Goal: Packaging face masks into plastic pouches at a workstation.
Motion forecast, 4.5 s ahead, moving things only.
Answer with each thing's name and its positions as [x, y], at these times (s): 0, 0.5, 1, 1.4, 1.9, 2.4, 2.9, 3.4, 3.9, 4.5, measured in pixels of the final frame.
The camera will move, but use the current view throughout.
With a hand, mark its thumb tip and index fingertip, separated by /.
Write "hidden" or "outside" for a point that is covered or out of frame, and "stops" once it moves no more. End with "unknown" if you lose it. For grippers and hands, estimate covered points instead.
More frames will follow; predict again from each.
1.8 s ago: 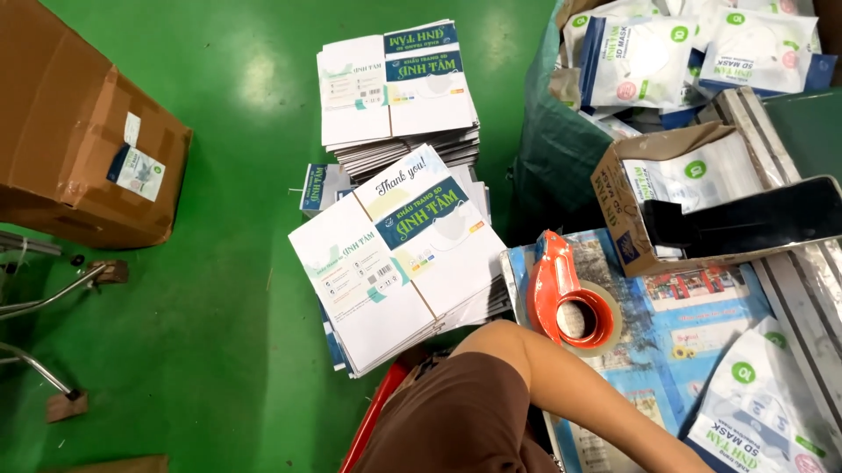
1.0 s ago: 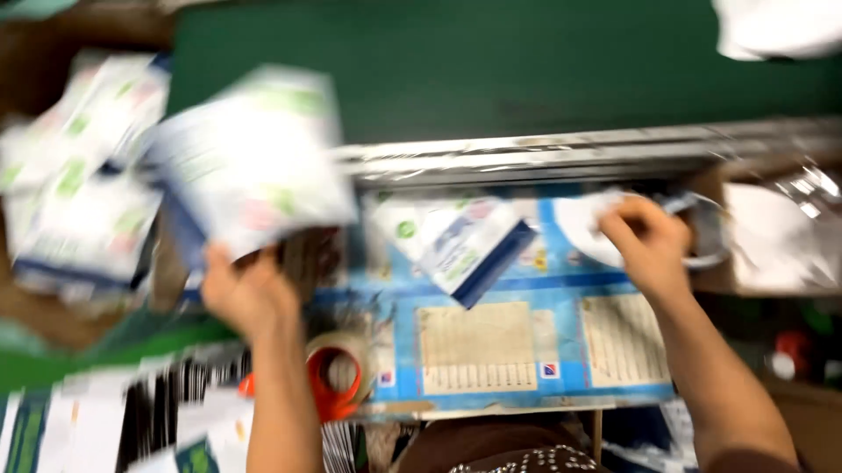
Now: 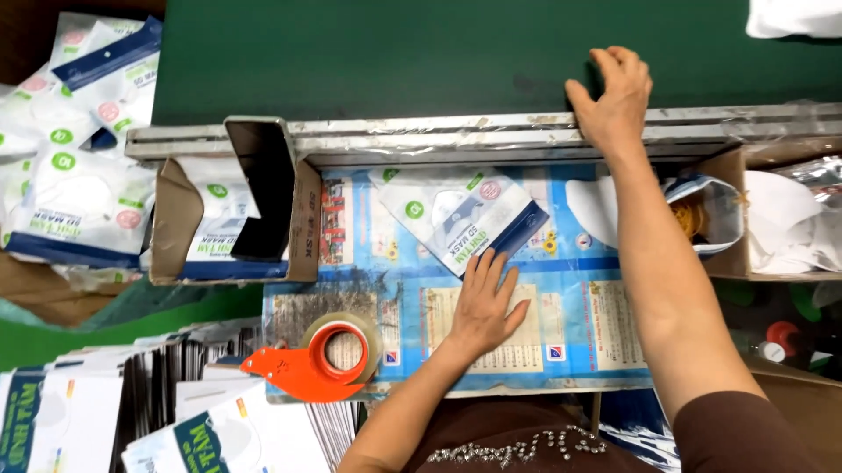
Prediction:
white and navy mask pouch: [463, 219] [463, 219] [463, 219] [463, 219] [463, 219] [463, 219] [463, 219] [463, 219] [453, 208] [502, 229]
stack of white face masks: [795, 17] [795, 17] [795, 17] outside [497, 254] [585, 324] [516, 345] [574, 252] [560, 256] [590, 271]
left hand: [526, 302]/[513, 269] [516, 290]/[496, 257] [505, 278]/[478, 248] [502, 280]/[475, 252] [488, 273]/[448, 232] [478, 328]/[473, 278] [514, 351]/[516, 324] [485, 250]/[487, 237] [488, 248]/[487, 248] [532, 280]/[519, 268]
right hand: [573, 85]/[596, 52] [574, 84]/[608, 42] [569, 87]/[603, 35] [641, 36]/outside [554, 260]/[558, 218] [568, 337]/[548, 278] [523, 331]/[520, 289] [562, 253]/[552, 243] [537, 261]/[537, 239] [541, 274]/[540, 261]

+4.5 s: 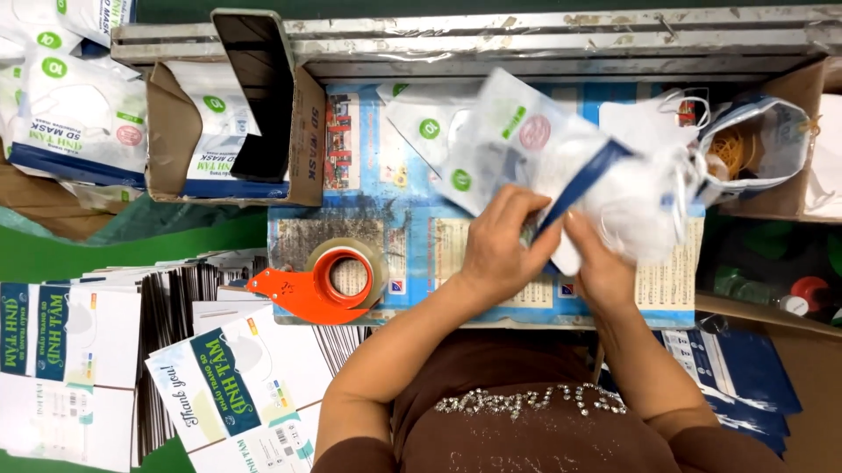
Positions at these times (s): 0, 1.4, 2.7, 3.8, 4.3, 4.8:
white and navy mask pouch: [529, 155] [563, 304] hidden hidden hidden hidden
white and navy mask pouch: [432, 125] [432, 125] [432, 125] [432, 125] [478, 160] [484, 152]
left hand: [558, 219]/[545, 205] [578, 261]/[564, 252] [538, 254]/[535, 252] [406, 111]/[352, 88] [430, 143]/[390, 119] [434, 134]/[384, 121]
right hand: [569, 214]/[570, 200] [597, 290]/[599, 286] outside outside outside outside

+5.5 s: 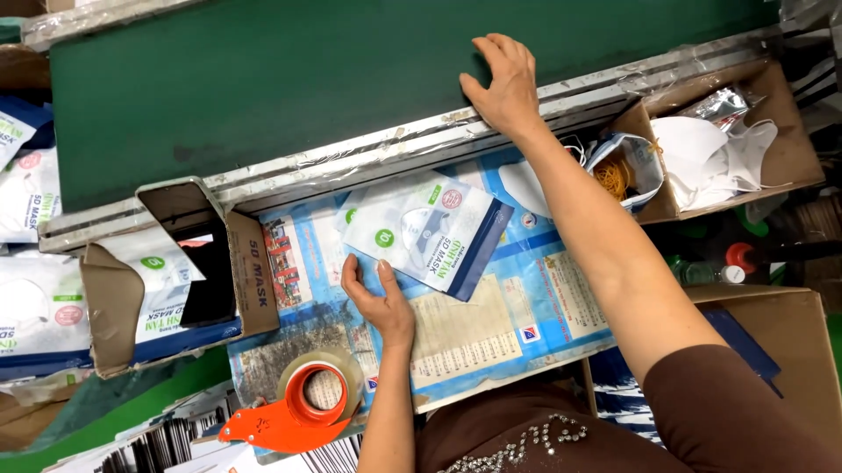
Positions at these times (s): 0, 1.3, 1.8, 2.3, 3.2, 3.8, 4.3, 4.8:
stack of white face masks: hidden hidden [494, 42] [452, 325] [492, 331] [528, 343] [559, 231] [508, 238]
left hand: [384, 265]/[353, 257] [387, 270]/[362, 262] [395, 268]/[365, 261] [458, 331]/[438, 301] [481, 337]/[478, 312] [498, 318]/[502, 298] [467, 258]/[465, 252] [443, 245]/[441, 247]

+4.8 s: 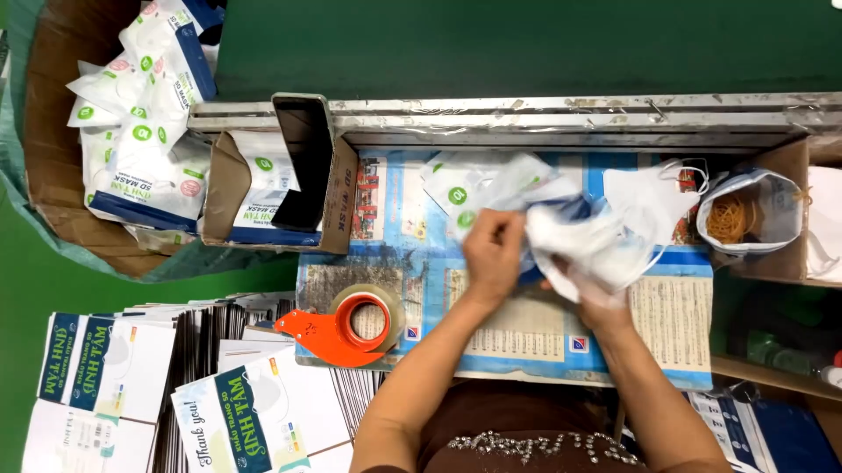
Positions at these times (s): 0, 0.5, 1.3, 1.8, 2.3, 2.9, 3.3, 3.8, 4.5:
white and navy mask pouch: [526, 210] [524, 234] [567, 302] [577, 310] [571, 321] [574, 306] [318, 87] [147, 18] hidden
stack of white face masks: [592, 247] [567, 318] hidden hidden hidden hidden hidden hidden hidden
stack of white face masks: hidden hidden hidden hidden hidden outside outside outside [526, 263]
left hand: [525, 227]/[523, 228] [574, 302]/[560, 273] [583, 297]/[582, 272] [592, 300]/[588, 292] [588, 314]/[588, 305] [549, 245]/[541, 248] [289, 167]/[305, 154] [417, 276]/[415, 268] [511, 289]/[509, 263]
right hand: [569, 262]/[571, 241] [559, 297]/[574, 263] [596, 315]/[597, 291] [586, 313]/[589, 297] [578, 316]/[589, 311] [642, 327]/[633, 313] [646, 150]/[657, 131] [718, 11]/outside [551, 304]/[557, 263]

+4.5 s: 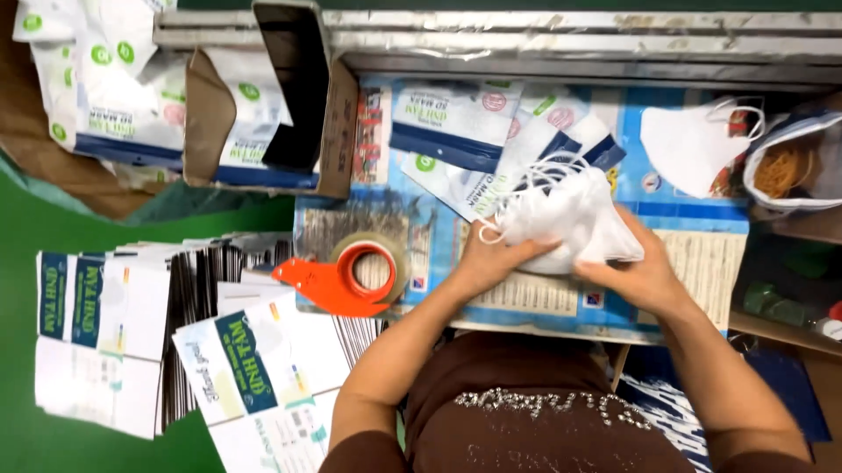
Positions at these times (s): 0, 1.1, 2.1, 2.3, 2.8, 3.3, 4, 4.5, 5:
white and navy mask pouch: [454, 125] [454, 125] [443, 116] [447, 116] [471, 114] [554, 156] [554, 231] [602, 279] [617, 288]
stack of white face masks: [566, 221] [562, 329] [624, 233] [623, 229] [629, 229] [626, 213] [623, 268] hidden hidden
left hand: [546, 250]/[544, 219] [542, 304]/[557, 293] [429, 144]/[426, 142] [434, 136]/[434, 134] [472, 138]/[479, 124] [553, 182]/[550, 177] [605, 271]/[596, 248] [630, 302]/[632, 252] [612, 278]/[603, 274]
right hand: [585, 266]/[594, 220] [570, 312]/[565, 286] [583, 245]/[599, 225] [585, 242]/[601, 229] [594, 240]/[598, 219] [579, 222]/[595, 192] [591, 262]/[603, 215] [612, 275]/[629, 264] [654, 278]/[676, 225]

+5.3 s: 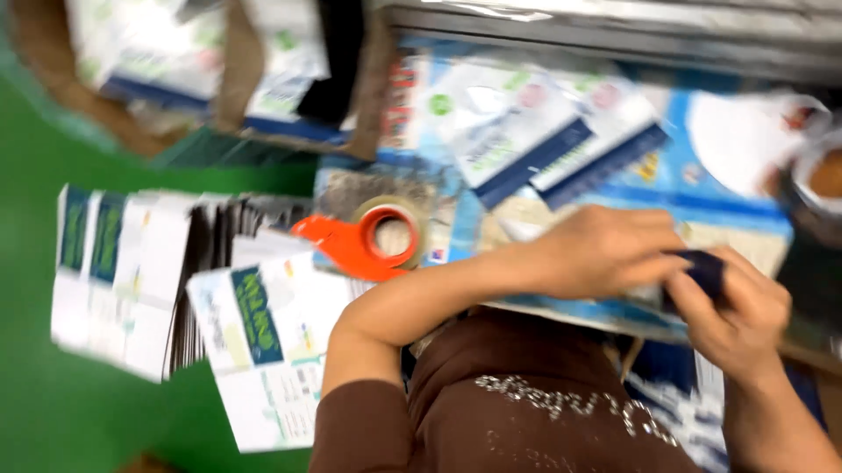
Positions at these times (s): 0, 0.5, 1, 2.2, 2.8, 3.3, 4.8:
white and navy mask pouch: [618, 269] [601, 283] [523, 116] outside outside hidden hidden
white and navy mask pouch: hidden hidden hidden hidden [460, 79] [460, 79] [471, 96]
stack of white face masks: hidden hidden hidden outside [668, 153] [613, 234] [633, 196]
left hand: [672, 265]/[674, 249] [661, 248]/[667, 220] [468, 103]/[468, 89] [591, 243]/[589, 241] [596, 237]/[579, 169] [557, 276]/[573, 214] [490, 148]/[493, 140]
right hand: [676, 269]/[684, 268] [688, 287]/[698, 272] [731, 264]/[718, 282] outside [728, 179]/[743, 133] [599, 275]/[610, 244] [588, 208]/[594, 185]

